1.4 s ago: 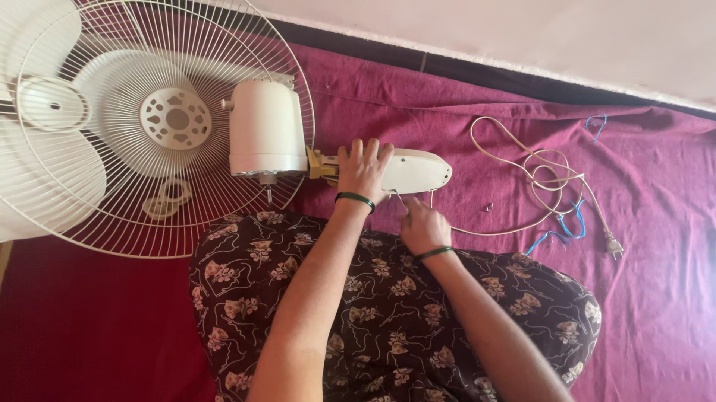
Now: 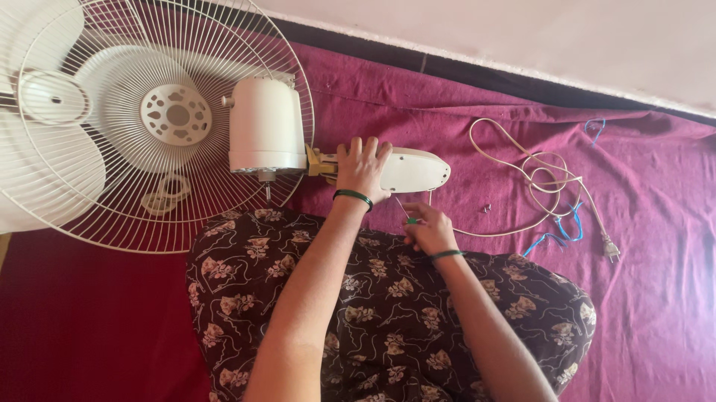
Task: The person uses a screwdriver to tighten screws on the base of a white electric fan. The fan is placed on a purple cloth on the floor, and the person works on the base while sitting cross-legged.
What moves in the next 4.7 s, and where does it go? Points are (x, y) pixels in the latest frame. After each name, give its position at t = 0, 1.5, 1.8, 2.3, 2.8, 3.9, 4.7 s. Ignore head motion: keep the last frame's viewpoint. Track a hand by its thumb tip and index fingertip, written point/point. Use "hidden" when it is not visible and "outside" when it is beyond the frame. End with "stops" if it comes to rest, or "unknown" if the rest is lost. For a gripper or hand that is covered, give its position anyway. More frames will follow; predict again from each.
left hand: (383, 195)/(385, 144) (387, 196)/(385, 146) (383, 194)/(387, 145) (384, 195)/(387, 142) (386, 190)/(392, 143) (452, 252)/(466, 254) (387, 186)/(382, 141)
right hand: (410, 226)/(407, 204) (401, 212)/(399, 199) (409, 208)/(400, 202) (406, 210)/(399, 204) (405, 214)/(405, 198) (406, 212)/(405, 198) (415, 213)/(415, 196)

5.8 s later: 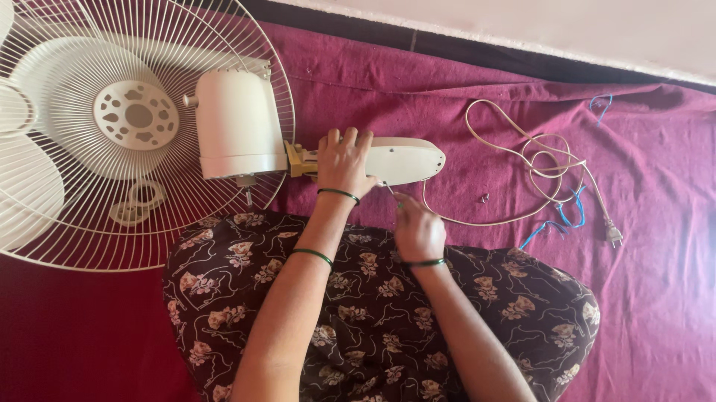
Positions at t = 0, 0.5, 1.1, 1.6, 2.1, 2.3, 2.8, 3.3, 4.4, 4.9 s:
left hand: (374, 181)/(367, 132) (376, 181)/(369, 131) (374, 179)/(370, 132) (374, 179)/(373, 130) (374, 181)/(366, 132) (373, 181)/(367, 130) (376, 185)/(366, 132) (378, 184)/(367, 130) (376, 185)/(365, 134) (376, 178)/(363, 147)

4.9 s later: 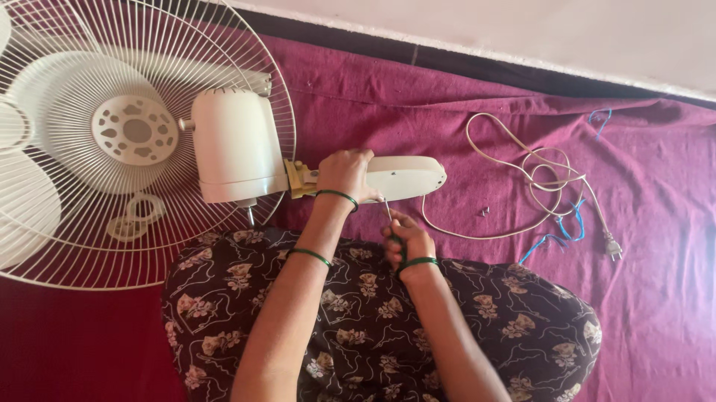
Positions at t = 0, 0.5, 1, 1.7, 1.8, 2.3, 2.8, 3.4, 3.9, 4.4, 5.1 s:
green-handled screwdriver: (394, 227) (390, 221) (473, 223) (551, 194) (550, 190) (542, 187) (523, 184) (480, 169) (457, 167) (469, 171) (467, 173)
left hand: (379, 197)/(366, 165) (379, 198)/(366, 159) (379, 198)/(370, 130) (486, 220)/(487, 210) (484, 219)/(484, 209) (481, 211)/(477, 213) (454, 171)/(452, 174) (451, 165)/(447, 166) (450, 164)/(449, 162) (444, 155)/(445, 155) (446, 166)/(446, 159)
right hand: (395, 221)/(387, 212) (397, 214)/(384, 207) (477, 211)/(465, 199) (562, 185)/(552, 158) (562, 181)/(551, 155) (551, 174)/(542, 151) (529, 169)/(522, 150) (472, 173)/(468, 157) (449, 172)/(444, 153) (462, 177)/(454, 156) (460, 180)/(454, 160)

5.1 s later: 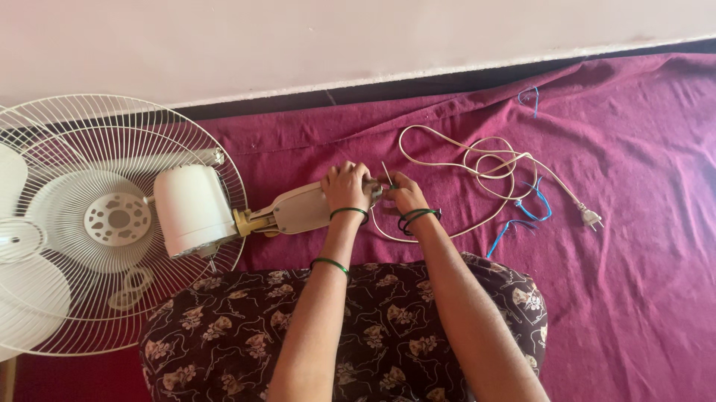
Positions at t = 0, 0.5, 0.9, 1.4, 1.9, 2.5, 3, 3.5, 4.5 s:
green-handled screwdriver: (392, 185) (398, 193) (395, 200) (394, 200) (392, 200) (392, 199) (394, 198) (392, 196) (391, 190)
right hand: (385, 193)/(378, 179) (396, 196)/(393, 181) (398, 202)/(391, 190) (397, 204)/(389, 192) (398, 204)/(391, 195) (391, 200)/(391, 194) (403, 206)/(393, 190) (396, 195)/(392, 191) (389, 187)/(399, 189)

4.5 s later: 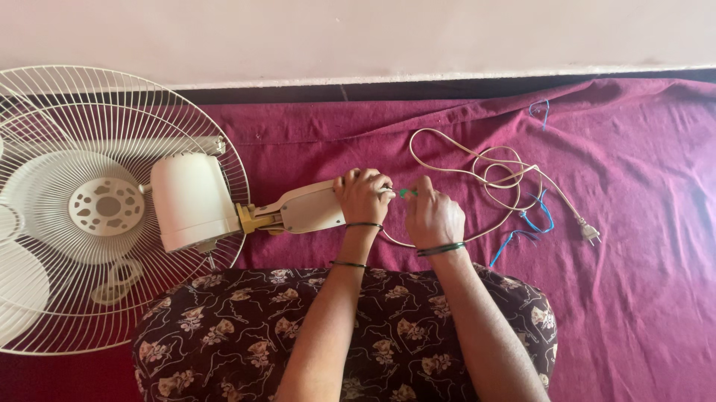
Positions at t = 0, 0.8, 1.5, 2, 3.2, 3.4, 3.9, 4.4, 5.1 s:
green-handled screwdriver: (408, 193) (408, 191) (403, 194) (405, 193) (398, 204) (394, 198) (401, 196) (407, 195) (394, 192)
right hand: (407, 190)/(416, 192) (408, 194)/(425, 194) (413, 199)/(403, 181) (400, 193)/(413, 190) (403, 206)/(392, 195) (396, 198)/(397, 193) (401, 199)/(404, 191) (398, 187)/(418, 198) (402, 208)/(388, 194)

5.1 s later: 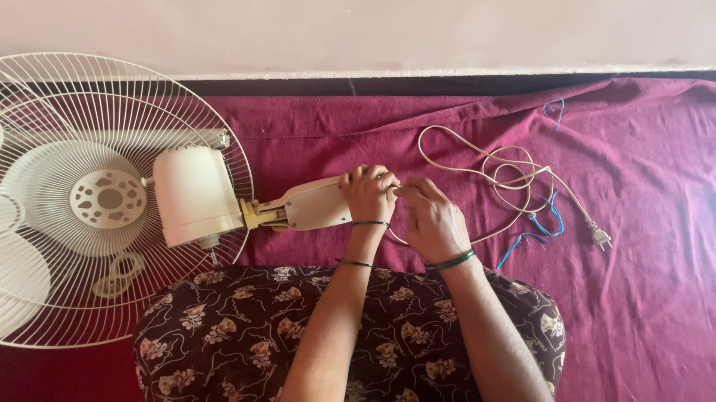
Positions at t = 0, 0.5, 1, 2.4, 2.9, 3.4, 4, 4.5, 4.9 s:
right hand: (413, 206)/(398, 192) (412, 186)/(419, 188) (411, 188)/(419, 189) (402, 198)/(405, 186) (405, 185)/(412, 188) (399, 198)/(413, 190) (405, 195)/(411, 181) (412, 182)/(426, 191) (407, 195)/(411, 180)

